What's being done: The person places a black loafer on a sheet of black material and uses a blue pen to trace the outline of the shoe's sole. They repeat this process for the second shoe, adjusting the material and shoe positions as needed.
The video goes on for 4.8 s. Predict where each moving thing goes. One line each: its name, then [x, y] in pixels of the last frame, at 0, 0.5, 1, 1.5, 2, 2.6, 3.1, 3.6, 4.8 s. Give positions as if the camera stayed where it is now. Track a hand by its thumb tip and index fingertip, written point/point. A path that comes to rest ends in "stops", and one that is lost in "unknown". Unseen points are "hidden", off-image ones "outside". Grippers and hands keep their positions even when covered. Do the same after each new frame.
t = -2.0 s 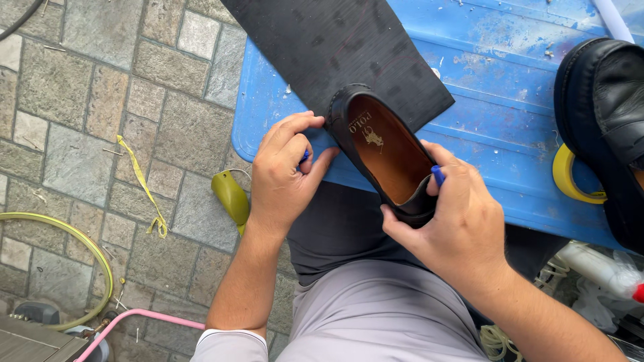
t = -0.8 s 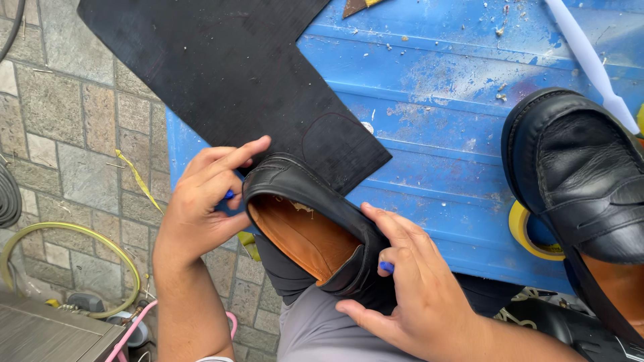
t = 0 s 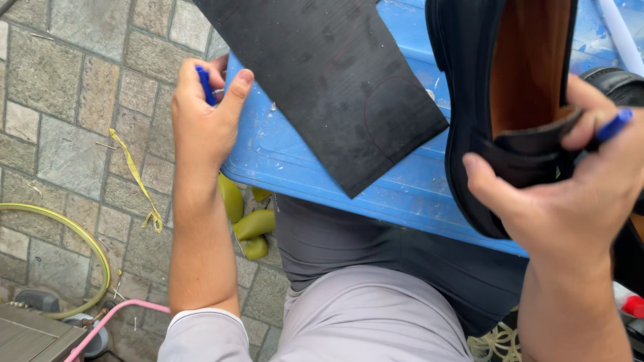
black loafer: [508, 101] [504, 68] [488, 156] [491, 180] [497, 163] [481, 155] [479, 154] [466, 154] [447, 164]
black rubber sheet: [317, 65] [316, 65] [301, 79] [317, 131] [304, 134] [316, 162] [310, 164] stops
blue and black pen: [604, 133] [585, 80] [574, 218] [562, 248] [582, 225] [559, 201] [556, 206] [507, 180] [482, 202]
blue pen cap: [205, 85] [198, 55] [273, 179] [379, 74] hidden hidden [366, 71] [372, 78] [356, 115]
left hand: [246, 73]/[215, 84] [251, 50]/[217, 61] [307, 171]/[276, 185] [363, 128]/[373, 70] [371, 113]/[346, 22] [381, 96]/[322, 27] [385, 110]/[375, 75] [379, 115]/[378, 80] [377, 126]/[340, 113]
right hand: [479, 167]/[578, 131] [485, 124]/[561, 103] [470, 215]/[564, 212] [467, 232]/[555, 237] [484, 219]/[574, 214] [470, 205]/[549, 184] [468, 202]/[542, 189] [441, 208]/[511, 168] [439, 195]/[490, 181]

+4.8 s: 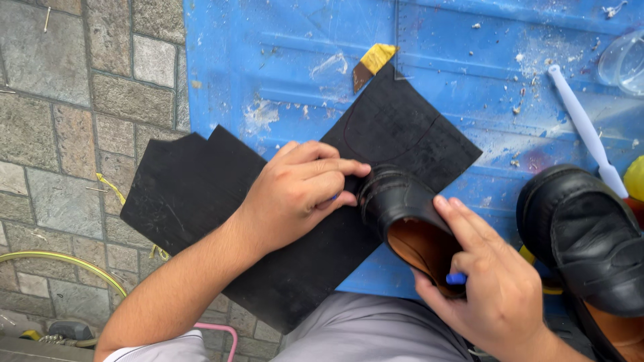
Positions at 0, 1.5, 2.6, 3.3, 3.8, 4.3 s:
black loafer: [423, 236] [430, 208] [433, 214] [437, 226] [440, 219] [455, 214]
blue and black pen: [456, 279] [470, 212] [458, 211] [464, 220] [470, 215] [558, 264]
left hand: [353, 204]/[314, 204] [345, 161]/[341, 173] [371, 229]/[364, 232] [368, 212]/[356, 221] [374, 237]/[363, 238] [477, 319]/[458, 293]
right hand: [417, 263]/[461, 264] [433, 238]/[461, 189] [424, 242]/[451, 179] [419, 249]/[461, 190] [420, 247]/[467, 187] [597, 245]/[549, 216]

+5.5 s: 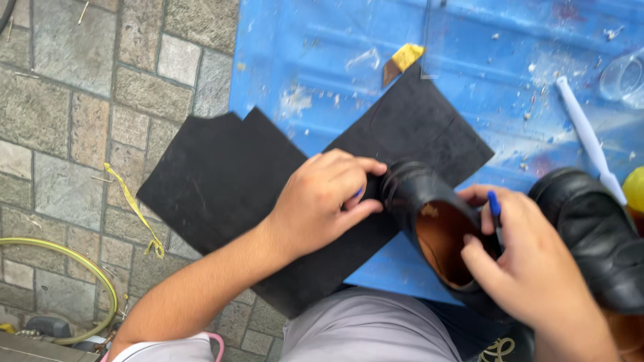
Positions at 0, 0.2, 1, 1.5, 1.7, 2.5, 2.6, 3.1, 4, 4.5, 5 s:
black loafer: [448, 236] [433, 237] [430, 238] [431, 236] [435, 233] [459, 228] [458, 229] [457, 234] [460, 230] [468, 233] [470, 232]
blue and black pen: [496, 216] [480, 234] [472, 236] [470, 227] [472, 213] [494, 169] [493, 169] [495, 174] [627, 192] [409, 139] [392, 149]
blue pen cap: [357, 195] hidden hidden hidden hidden [364, 165] [362, 165] [357, 167] hidden hidden hidden
left hand: [373, 208]/[346, 199] [374, 215]/[344, 210] [374, 214]/[341, 218] [374, 210]/[339, 213] [372, 205]/[338, 208] [383, 173]/[348, 174] [382, 173]/[349, 174] [381, 174]/[358, 173] [454, 315]/[443, 299] [467, 260]/[459, 255] [476, 266]/[460, 259]
right hand: [468, 243]/[471, 197] [473, 252]/[466, 213] [470, 253]/[475, 240] [466, 244]/[469, 230] [466, 238]/[459, 202] [481, 195]/[480, 170] [480, 196]/[479, 169] [474, 199]/[492, 192] [602, 143]/[600, 145] [397, 164]/[393, 144] [385, 176]/[382, 160]

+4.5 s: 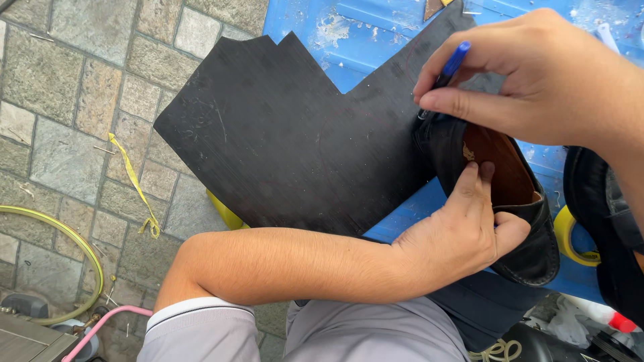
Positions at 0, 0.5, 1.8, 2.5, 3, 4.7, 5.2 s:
black loafer: [498, 186] [500, 185] [493, 185] [486, 198] [477, 206] [455, 199] [395, 113]
blue and black pen: [445, 77] [423, 96] [463, 83] [511, 126] [526, 179] [620, 231] [545, 199]
left hand: [490, 226]/[483, 217] [498, 233]/[483, 223] [494, 230]/[480, 225] [477, 241]/[454, 238] [475, 241]/[444, 243] [436, 254]/[429, 253] unknown
right hand: [431, 104]/[427, 86] [413, 124]/[411, 110] [453, 106]/[443, 89] [483, 141]/[471, 116] [506, 184]/[489, 150] [622, 281]/[635, 264] [553, 263]/[551, 229]

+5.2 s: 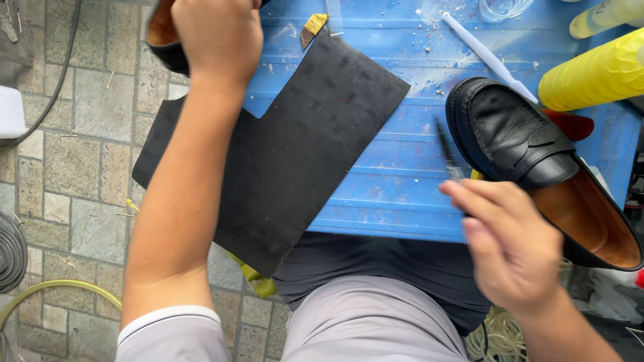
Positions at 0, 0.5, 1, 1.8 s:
black loafer: [293, 124] [216, 62] stops
blue and black pen: [449, 161] [417, 129] [418, 187] [392, 201]
blue pen cap: hidden hidden [333, 171] [354, 191]
right hand: [473, 216]/[461, 186] [412, 173]/[415, 148] [424, 202]/[412, 195] [387, 207]/[389, 196]

